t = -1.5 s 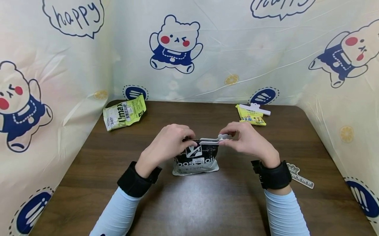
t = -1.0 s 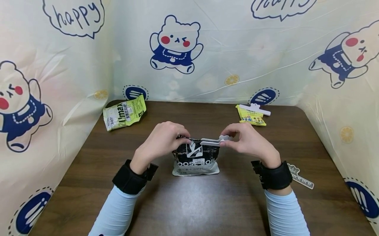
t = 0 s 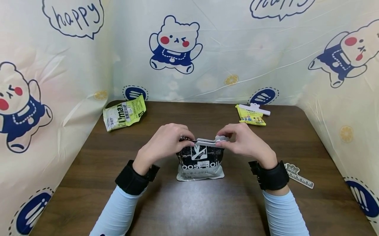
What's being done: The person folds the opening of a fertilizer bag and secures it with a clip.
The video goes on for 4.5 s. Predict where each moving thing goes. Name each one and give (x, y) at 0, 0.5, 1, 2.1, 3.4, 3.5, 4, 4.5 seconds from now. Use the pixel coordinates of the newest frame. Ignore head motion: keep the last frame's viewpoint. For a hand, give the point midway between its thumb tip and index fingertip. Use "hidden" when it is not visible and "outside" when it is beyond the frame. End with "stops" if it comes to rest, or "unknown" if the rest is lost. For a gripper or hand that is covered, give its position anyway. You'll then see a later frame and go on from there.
left hand: (188, 144) (185, 142) (188, 142) (183, 142) stops

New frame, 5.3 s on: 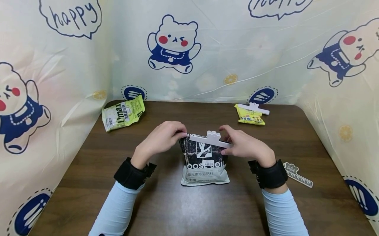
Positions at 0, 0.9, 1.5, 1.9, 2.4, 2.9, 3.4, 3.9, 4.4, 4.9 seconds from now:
black and gray fertilizer bag: (204, 162) (203, 160) (203, 159) (203, 160) (204, 160) (206, 157) (205, 151) (204, 145) (208, 137) (209, 137)
white plastic bag clip: (210, 140) (205, 138) (204, 139) (205, 139) (205, 139) (206, 137) (208, 132) (210, 128) (214, 122) (214, 121)
left hand: (181, 136) (177, 136) (180, 135) (191, 154) (194, 171) (194, 164) (192, 156) (192, 152) (186, 152) (185, 152)
right hand: (215, 141) (217, 167) (216, 167) (213, 163) (207, 166) (207, 164) (203, 157) (201, 150) (204, 145) (200, 147)

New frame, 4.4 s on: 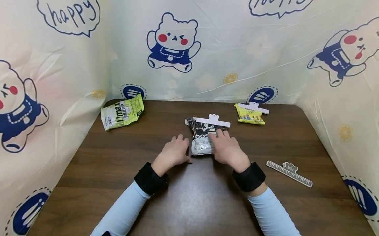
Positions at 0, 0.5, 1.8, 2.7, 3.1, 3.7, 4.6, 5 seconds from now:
black and gray fertilizer bag: (207, 136) (208, 137) (212, 128) (214, 121) (216, 118) (218, 115) stops
white plastic bag clip: (213, 121) (213, 121) (215, 115) (218, 108) (219, 106) (222, 103) stops
left hand: (186, 152) (184, 152) (184, 152) (184, 152) (184, 153) (184, 152) (140, 122) (136, 126)
right hand: (204, 144) (199, 146) (201, 138) (204, 128) (206, 125) (208, 122) (200, 141) (200, 144)

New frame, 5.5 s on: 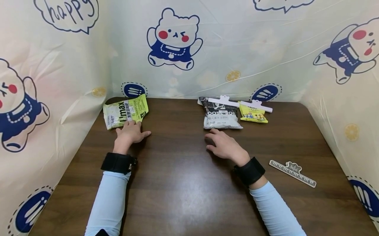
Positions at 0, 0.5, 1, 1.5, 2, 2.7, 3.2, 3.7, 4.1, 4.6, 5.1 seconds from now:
lime green Umax fertilizer bag: (126, 112) (133, 116) (132, 116) (135, 119) (140, 122) (149, 127) (153, 130) (162, 136) (164, 139) (172, 145) (183, 152)
left hand: (138, 127) (147, 131) (140, 126) (144, 131) (152, 135) (143, 127) (145, 131) (154, 138) (152, 139) (160, 146) (170, 154)

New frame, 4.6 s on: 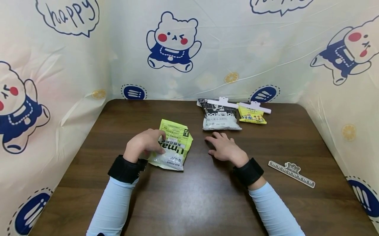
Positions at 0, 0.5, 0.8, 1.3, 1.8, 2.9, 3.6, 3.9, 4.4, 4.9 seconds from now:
lime green Umax fertilizer bag: (172, 146) (182, 152) (187, 156) (195, 162) (198, 165) (197, 164) (198, 155) (199, 155) (201, 157) (201, 160)
left hand: (159, 147) (170, 155) (175, 160) (183, 167) (188, 169) (190, 139) (188, 137) (190, 139) (197, 150) (196, 152)
right hand: (201, 145) (201, 144) (201, 144) (204, 149) (209, 151) (205, 146) (203, 137) (205, 135) (206, 141) (209, 147)

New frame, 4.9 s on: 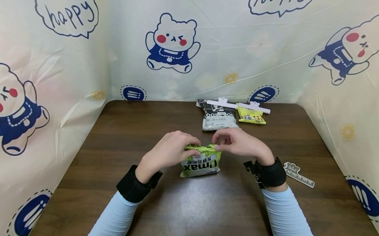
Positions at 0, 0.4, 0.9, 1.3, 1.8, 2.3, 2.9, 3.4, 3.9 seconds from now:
left hand: (195, 152) (195, 152) (193, 152) (192, 150) (192, 148) (190, 145) (192, 145) (194, 148) (195, 148)
right hand: (209, 147) (213, 154) (212, 155) (211, 153) (207, 149) (207, 151) (203, 150) (200, 150) (197, 150)

